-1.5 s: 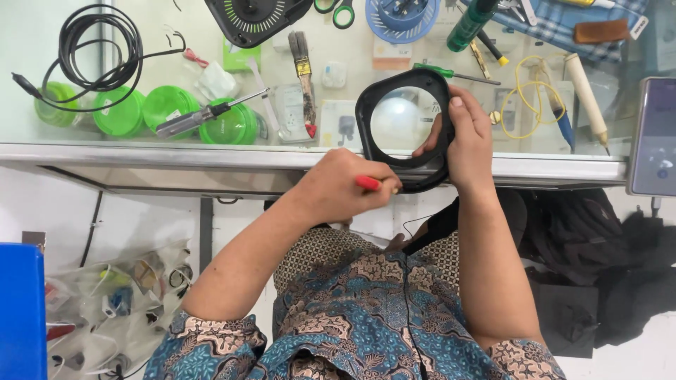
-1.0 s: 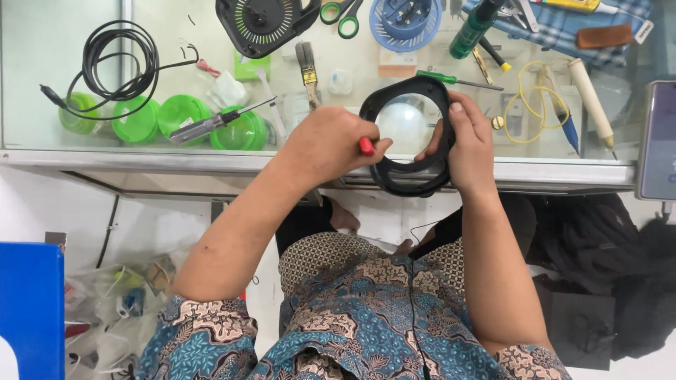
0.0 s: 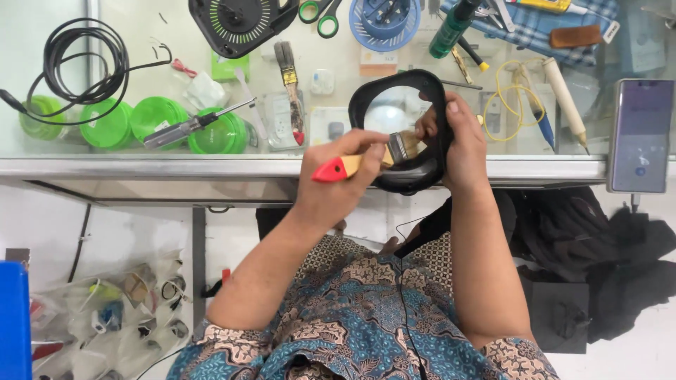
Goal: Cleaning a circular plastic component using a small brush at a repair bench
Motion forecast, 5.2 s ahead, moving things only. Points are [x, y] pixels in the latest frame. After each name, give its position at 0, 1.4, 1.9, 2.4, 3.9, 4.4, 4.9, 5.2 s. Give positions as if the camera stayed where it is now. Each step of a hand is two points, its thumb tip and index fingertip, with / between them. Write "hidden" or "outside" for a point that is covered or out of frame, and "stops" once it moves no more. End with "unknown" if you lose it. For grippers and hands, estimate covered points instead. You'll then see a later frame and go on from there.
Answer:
black plastic ring frame with handle: [399, 130] [402, 117] [402, 118] [406, 115] [398, 94] [400, 94] [397, 98] [398, 100]
wooden paintbrush with red tip: [367, 159] [398, 191] [401, 196] [422, 162] [357, 148] [382, 193] [393, 177] [395, 172]
left hand: [382, 148]/[390, 145] [387, 204]/[387, 194] [398, 203]/[408, 200] [426, 173]/[408, 168] [376, 142]/[378, 125] [384, 196]/[394, 173] [395, 186]/[404, 168] [389, 186]/[396, 178]
right hand: [453, 104]/[425, 94] [456, 95]/[436, 76] [458, 97]/[436, 77] [511, 95]/[429, 84] [421, 117]/[418, 113] [419, 113]/[418, 116] stops

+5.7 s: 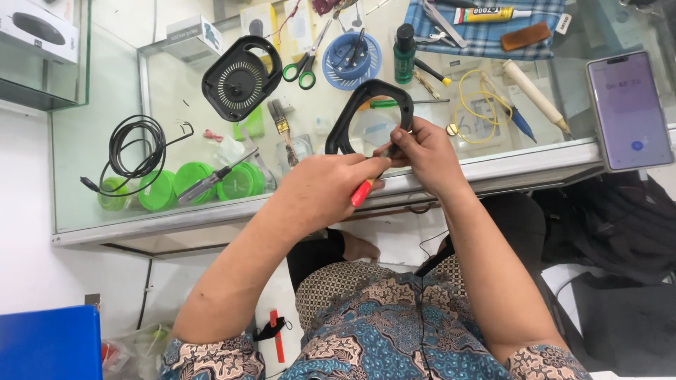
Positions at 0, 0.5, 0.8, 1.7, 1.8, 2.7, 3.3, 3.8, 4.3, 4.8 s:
black plastic ring frame with handle: [371, 123] [369, 129] [365, 126] [361, 132] [360, 130] [357, 130] [362, 128] [345, 152] [331, 155] [335, 143]
wooden paintbrush with red tip: [371, 178] [369, 189] [370, 185] [321, 179] [296, 183] [302, 168] [289, 174] [275, 146] [287, 161] [298, 159]
left hand: [379, 183]/[380, 174] [364, 197]/[377, 183] [365, 202]/[366, 192] [334, 176]/[329, 149] [304, 181]/[298, 156] [314, 156]/[310, 155] [307, 179]/[296, 161] [288, 148]/[281, 139] [298, 165]/[296, 152] [311, 165]/[306, 151]
right hand: [390, 130]/[391, 136] [388, 129]/[390, 137] [393, 128]/[394, 136] [401, 126]/[389, 131] [404, 127]/[388, 128] [397, 135]/[387, 136] [407, 130]/[386, 121] [392, 142]/[379, 122] [390, 168]/[385, 137] [377, 143]/[370, 123]

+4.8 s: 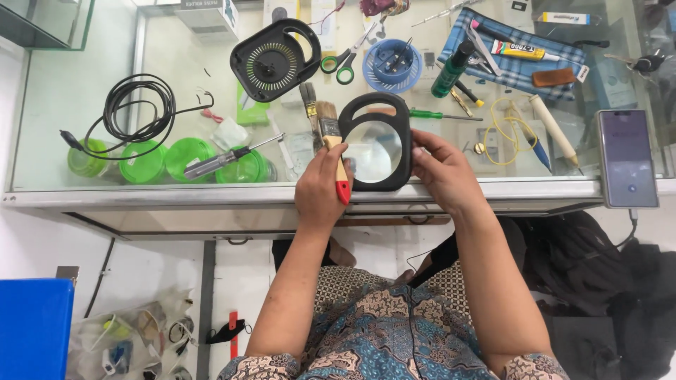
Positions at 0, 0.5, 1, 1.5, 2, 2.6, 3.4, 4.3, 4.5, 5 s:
black plastic ring frame with handle: [375, 142] [406, 134] [420, 140] [402, 139] [405, 139] [412, 140] [408, 125] [410, 125] [412, 125] [388, 134]
wooden paintbrush with red tip: [335, 152] [356, 161] [424, 209] [419, 210] [423, 204] [401, 152] [411, 170] [412, 189] [392, 191] [302, 197]
left hand: [346, 161]/[346, 146] [370, 163]/[367, 153] [447, 214]/[450, 192] [440, 205]/[439, 192] [446, 206]/[443, 190] [414, 151]/[411, 138] [427, 167]/[428, 160] [430, 183]/[433, 173] [397, 187]/[400, 183] [306, 191]/[311, 182]
right hand: [414, 150]/[409, 130] [416, 175]/[409, 134] [418, 209]/[438, 151] [405, 183]/[407, 182] [419, 173]/[418, 182] [481, 156]/[414, 149] [465, 133]/[427, 120] [476, 129]/[410, 133] [474, 125]/[407, 132] [421, 149]/[432, 126]

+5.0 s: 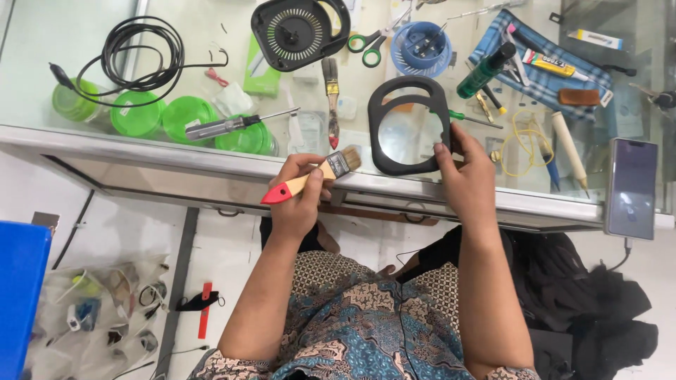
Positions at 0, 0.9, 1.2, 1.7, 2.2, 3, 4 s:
wooden paintbrush with red tip: [312, 176] [365, 153] [364, 154] [345, 143] [337, 142] [346, 146] [319, 161]
left hand: [317, 170]/[323, 162] [385, 148]/[367, 149] [375, 139]/[359, 150] [363, 132]/[354, 155] [349, 134]/[337, 148] [359, 138]/[352, 144] [329, 151]/[325, 151]
right hand: [438, 147]/[453, 124] [387, 174]/[383, 144] [387, 176]/[384, 144] [387, 176]/[384, 145] [384, 176]/[386, 141] [386, 175]/[385, 141] [409, 178]/[398, 157]

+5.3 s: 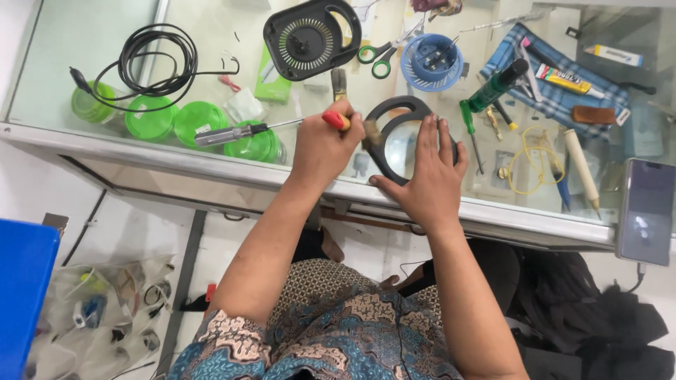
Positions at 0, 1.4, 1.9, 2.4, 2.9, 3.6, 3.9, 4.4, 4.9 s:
black plastic ring frame with handle: [408, 142] [409, 144] [411, 146] [410, 146] [409, 146] [407, 145] [404, 150] [382, 147] [382, 147]
wooden paintbrush with red tip: [349, 125] [352, 103] [377, 100] [385, 83] [401, 91] [348, 128] [317, 141] [314, 147] [317, 150]
green spray bottle with black cap: [496, 87] [496, 87] [496, 87] [496, 87] [496, 87] [496, 87] [496, 87] [509, 103] [471, 135]
left hand: [359, 119]/[349, 126] [358, 95]/[349, 105] [384, 92]/[380, 99] [386, 80]/[374, 91] [409, 94]/[391, 96] [365, 118]/[344, 142] [324, 140]/[324, 119] [323, 145]/[322, 129] [327, 149]/[327, 134]
right hand: [368, 180]/[425, 117] [373, 178]/[426, 121] [377, 177]/[425, 123] [376, 179]/[431, 122] [376, 180]/[432, 123] [374, 180]/[432, 121] [441, 153]/[459, 128] [540, 76]/[520, 66] [463, 125]/[458, 155]

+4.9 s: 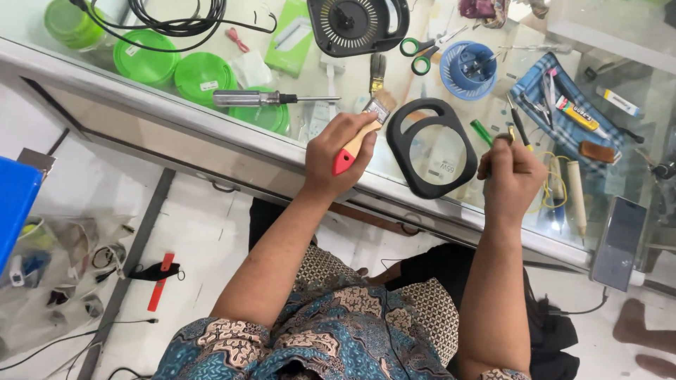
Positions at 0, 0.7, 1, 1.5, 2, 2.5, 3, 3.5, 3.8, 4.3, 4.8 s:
wooden paintbrush with red tip: [362, 133] [362, 136] [361, 136] [359, 136] [359, 137] [357, 135] [357, 140] [369, 134] [376, 128] [406, 88] [395, 75]
green spray bottle with black cap: [501, 148] [419, 140] [413, 140] [431, 123] [563, 118] [527, 107] stops
left hand: [373, 134]/[377, 119] [372, 137]/[378, 122] [372, 137]/[378, 121] [369, 135]/[374, 121] [367, 135]/[373, 120] [363, 134]/[362, 117] [367, 137]/[368, 129] [385, 131]/[382, 137] [387, 125]/[384, 123] [413, 88]/[395, 93] [403, 68]/[406, 77]
right hand: [499, 136]/[485, 164] [415, 149]/[420, 132] [411, 149]/[411, 132] [418, 136]/[435, 105] [596, 108]/[623, 94] [515, 109]/[595, 83] [403, 183]/[477, 132] [404, 186]/[483, 132] stops

